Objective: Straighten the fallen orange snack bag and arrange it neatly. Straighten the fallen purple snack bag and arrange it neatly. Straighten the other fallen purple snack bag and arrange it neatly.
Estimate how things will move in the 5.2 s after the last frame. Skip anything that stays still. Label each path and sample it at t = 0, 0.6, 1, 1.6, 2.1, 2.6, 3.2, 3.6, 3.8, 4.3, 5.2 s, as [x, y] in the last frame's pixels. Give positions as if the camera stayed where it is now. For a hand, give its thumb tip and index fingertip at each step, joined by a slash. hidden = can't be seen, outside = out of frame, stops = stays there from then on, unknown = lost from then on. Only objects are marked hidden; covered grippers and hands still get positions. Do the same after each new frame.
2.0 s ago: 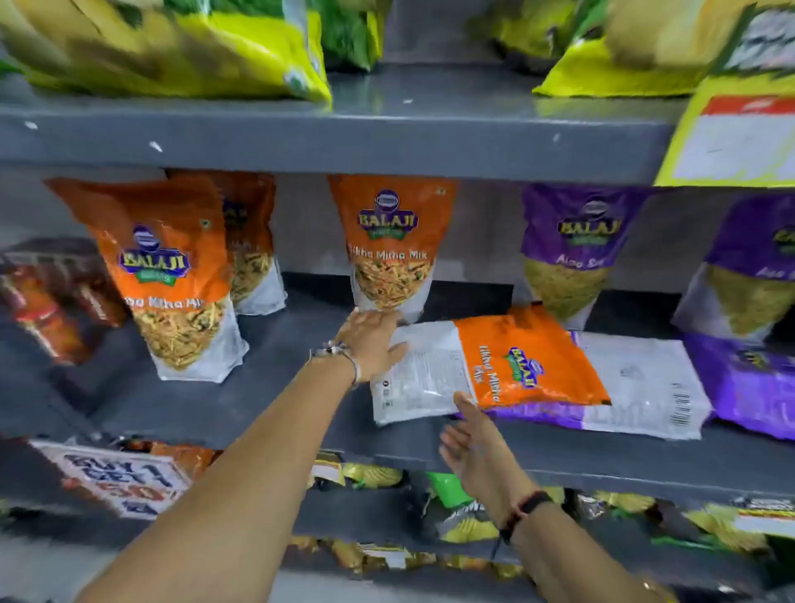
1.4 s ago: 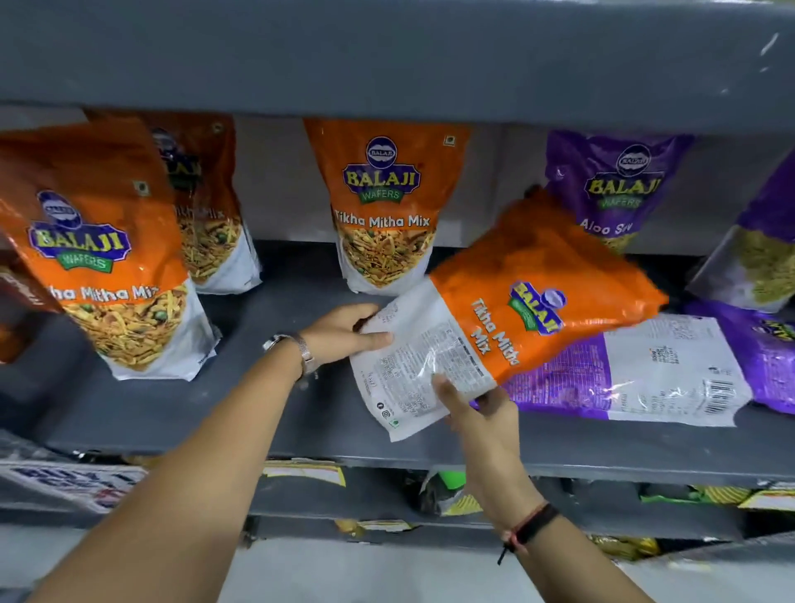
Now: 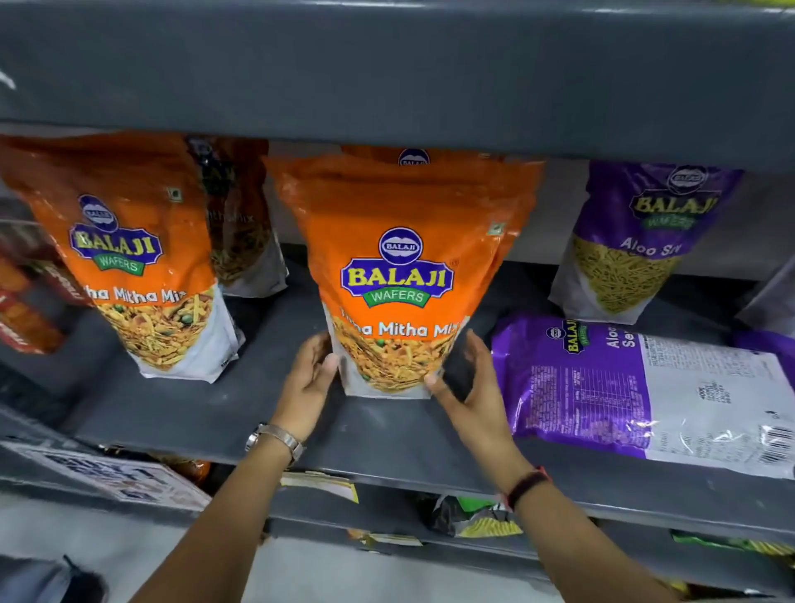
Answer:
orange Balaji Tikha Mitha Mix bag: [400, 279] [385, 283] stops
purple Balaji Aloo Sev bag: [642, 392] [642, 392] [642, 392] [642, 365] [667, 302] [704, 326] [663, 305] [660, 307] [680, 303] stops
purple Balaji Aloo Sev bag: [773, 344] [773, 344] [773, 344] [773, 344] [773, 344] [773, 344] [773, 344] [773, 344] [773, 344] [773, 344] outside
left hand: [342, 355]/[339, 331] [392, 363]/[348, 332] [654, 480]/[652, 496] [666, 415]/[669, 407] [632, 401]/[624, 351] [641, 423]/[585, 367] [605, 412]/[578, 355] [588, 394]/[569, 335] [655, 391]/[605, 342] outside outside
right hand: [425, 373]/[457, 330] [515, 369]/[544, 325] [709, 341]/[700, 320] [735, 383]/[728, 364] [676, 405]/[699, 345] [752, 401]/[703, 371] [666, 417]/[690, 349] [665, 408]/[707, 365] [793, 379]/outside outside outside

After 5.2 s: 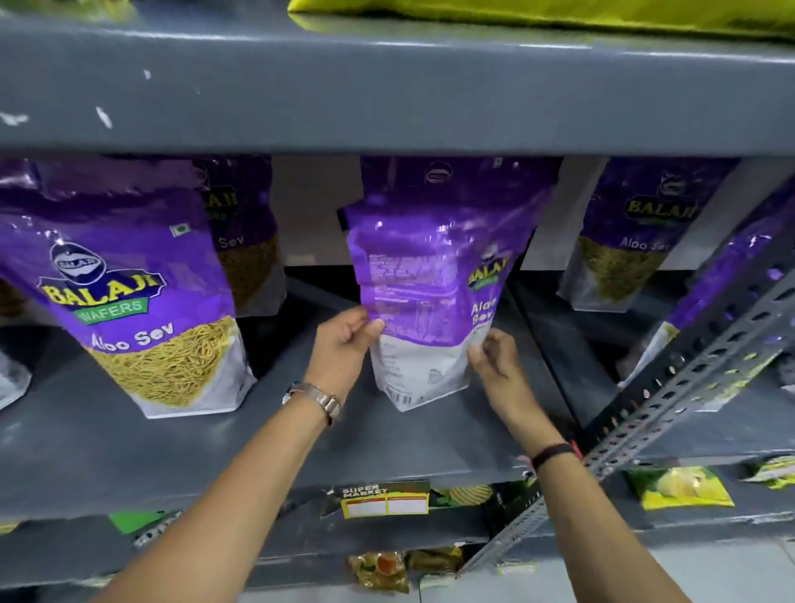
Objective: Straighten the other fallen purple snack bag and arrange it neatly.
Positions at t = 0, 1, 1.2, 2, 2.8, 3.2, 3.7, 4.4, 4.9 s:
purple Balaji Aloo Sev bag: [122, 291] [122, 291] [122, 291] [122, 291] [122, 291] [122, 291] [122, 291] [170, 303] [184, 309]
purple Balaji Aloo Sev bag: [431, 296] [431, 292] [428, 291] [435, 275] [448, 295] [450, 296] [466, 296] stops
left hand: [381, 322]/[395, 310] [376, 342]/[358, 313] [445, 381]/[392, 332] [399, 383]/[377, 353] [406, 401]/[385, 372] [409, 403]/[387, 374] [264, 409]/[242, 398] [187, 417]/[167, 384] [186, 429]/[167, 393]
right hand: [470, 351]/[473, 334] [482, 390]/[457, 356] [501, 321]/[493, 305] [449, 385]/[466, 343] [461, 410]/[480, 368] [463, 410]/[480, 370] [371, 416]/[369, 402] [221, 424]/[252, 381] [226, 434]/[256, 388]

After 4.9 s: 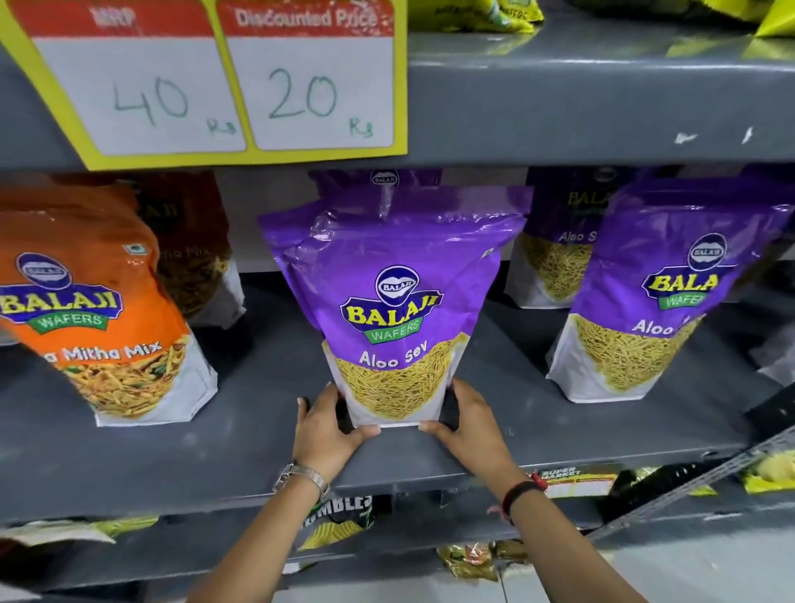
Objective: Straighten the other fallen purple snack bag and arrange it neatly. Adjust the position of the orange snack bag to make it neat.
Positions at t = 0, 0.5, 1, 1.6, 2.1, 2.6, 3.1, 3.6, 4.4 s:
orange Balaji Tikha Mitha Mix bag: [86, 311] [86, 311] [86, 311] [149, 319] [167, 326] [175, 328] [162, 325] stops
left hand: [376, 420]/[348, 387] [321, 431]/[281, 391] [119, 435]/[52, 392] [144, 434]/[110, 392] [142, 435]/[123, 390] [145, 437]/[123, 387] outside outside outside
right hand: [416, 424]/[432, 381] [430, 429]/[455, 394] [193, 426]/[242, 366] [174, 434]/[213, 381] [184, 443]/[228, 397] [176, 448]/[234, 383] outside outside outside

